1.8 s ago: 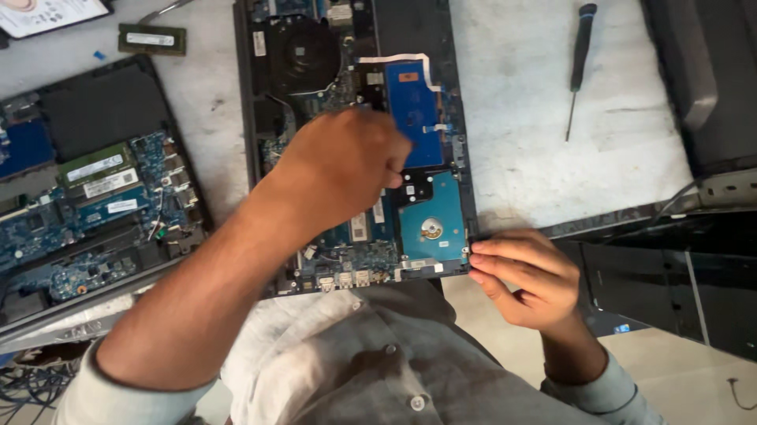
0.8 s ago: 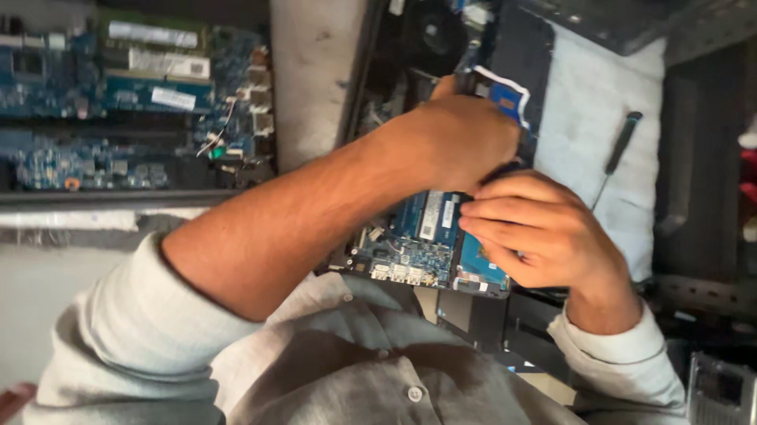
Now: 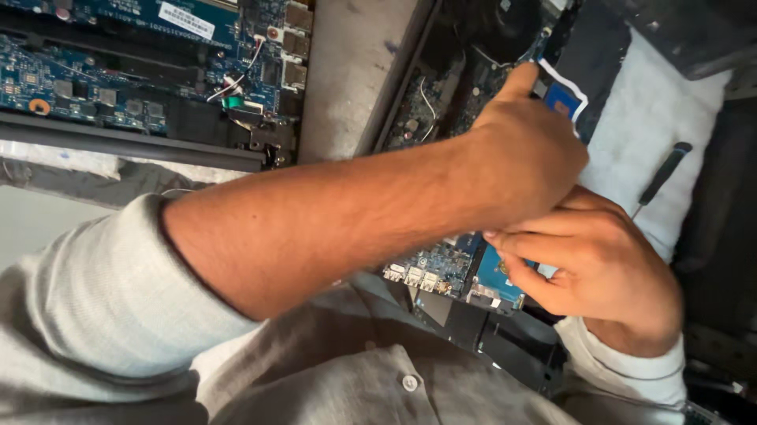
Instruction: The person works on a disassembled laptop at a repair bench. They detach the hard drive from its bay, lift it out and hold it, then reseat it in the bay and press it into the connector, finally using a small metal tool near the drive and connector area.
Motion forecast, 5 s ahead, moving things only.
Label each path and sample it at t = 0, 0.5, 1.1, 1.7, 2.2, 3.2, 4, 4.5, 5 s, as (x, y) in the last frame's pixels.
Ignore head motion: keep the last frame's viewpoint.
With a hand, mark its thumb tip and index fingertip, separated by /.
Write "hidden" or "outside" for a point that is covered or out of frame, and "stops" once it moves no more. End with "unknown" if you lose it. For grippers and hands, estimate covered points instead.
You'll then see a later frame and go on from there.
teal hard drive: (499, 269) (504, 257) (488, 256) (488, 282) (483, 304) hidden hidden (481, 262) (485, 270)
left hand: (525, 192)/(527, 179) (484, 181)/(499, 185) (473, 212)/(507, 203) (481, 274)/(522, 278) (472, 294)/(489, 289) (471, 285)/(498, 308) (453, 273)/(494, 305) (457, 302)/(528, 239) (455, 301)/(525, 243)
right hand: (510, 251)/(498, 242) (569, 231)/(562, 215) (540, 230)/(537, 221) (532, 218)/(538, 211) (519, 209)/(527, 203) (536, 312)/(553, 313) (458, 300)/(484, 295) (473, 307)/(490, 298) (486, 309)/(495, 301)

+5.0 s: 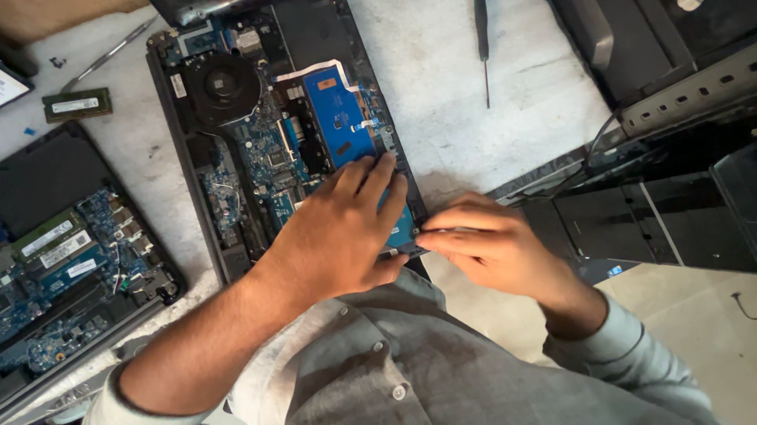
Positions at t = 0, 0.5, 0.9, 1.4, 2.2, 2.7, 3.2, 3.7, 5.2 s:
teal hard drive: (399, 223) (396, 207) (399, 207) (401, 210) (402, 207) (400, 209) (398, 209) (398, 198) (394, 204)
left hand: (398, 263)/(399, 182) (408, 259)/(415, 207) (408, 255)/(415, 203) (408, 260)/(415, 204) (408, 261)/(416, 204) (407, 257)/(414, 208) (407, 257)/(412, 209) (412, 261)/(418, 206) (362, 195)/(359, 184)
right hand: (439, 246)/(426, 238) (443, 236)/(430, 236) (439, 233)/(433, 236) (436, 239)/(438, 232) (437, 253)/(432, 237) (434, 260)/(435, 254) (456, 268)/(437, 255) (442, 236)/(429, 222) (432, 226)/(413, 199)

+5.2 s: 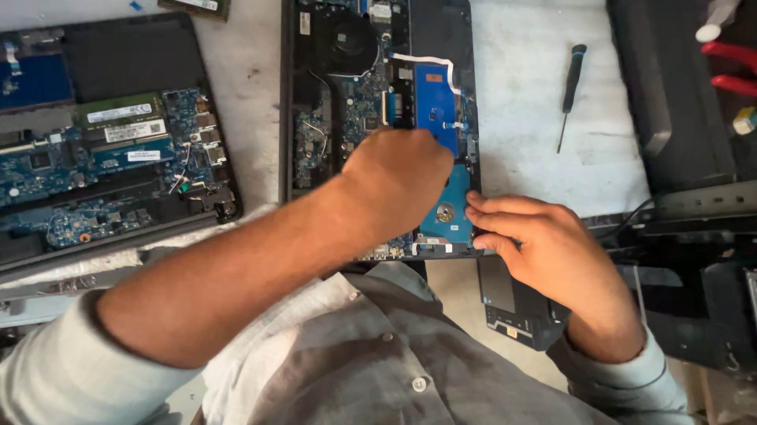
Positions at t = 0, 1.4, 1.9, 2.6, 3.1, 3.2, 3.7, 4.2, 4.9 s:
teal hard drive: (447, 210) (442, 208) (443, 210) (438, 210) (447, 190) (446, 187) (452, 187) (463, 180) (445, 205)
left hand: (419, 192)/(419, 182) (406, 237)/(422, 169) (397, 232)/(416, 171) (402, 212)/(413, 155) (412, 184)/(406, 149) (414, 184)/(409, 149) (420, 154)/(425, 150) (449, 144)/(448, 149) (422, 292)/(421, 275)
right hand: (477, 241)/(468, 212) (476, 239)/(464, 212) (474, 242)/(462, 213) (468, 255)/(454, 224) (420, 264)/(411, 237) (421, 263)/(414, 237) (417, 255)/(420, 235) (422, 251)/(426, 235) (516, 183)/(519, 163)

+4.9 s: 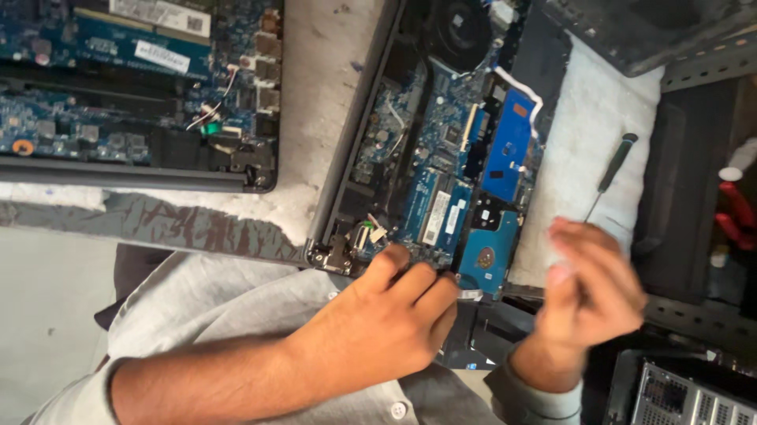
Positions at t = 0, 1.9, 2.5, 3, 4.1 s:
thin metal pry tool: hidden hidden (530, 153) (519, 145) (520, 170)
left hand: (426, 329)/(427, 309) (413, 310)/(415, 248) (430, 302)/(443, 268) (423, 306)/(447, 273) (429, 312)/(454, 276)
right hand: (560, 255)/(561, 232) outside (512, 185)/(501, 177) (508, 179)/(488, 170) (512, 198)/(495, 189)

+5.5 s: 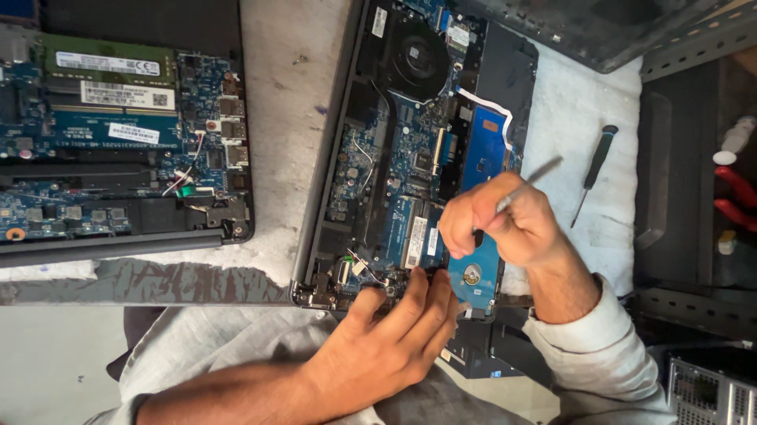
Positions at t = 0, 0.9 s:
thin metal pry tool: (516, 192) (536, 162)
right hand: (498, 221)/(483, 219) (521, 182)/(508, 178)

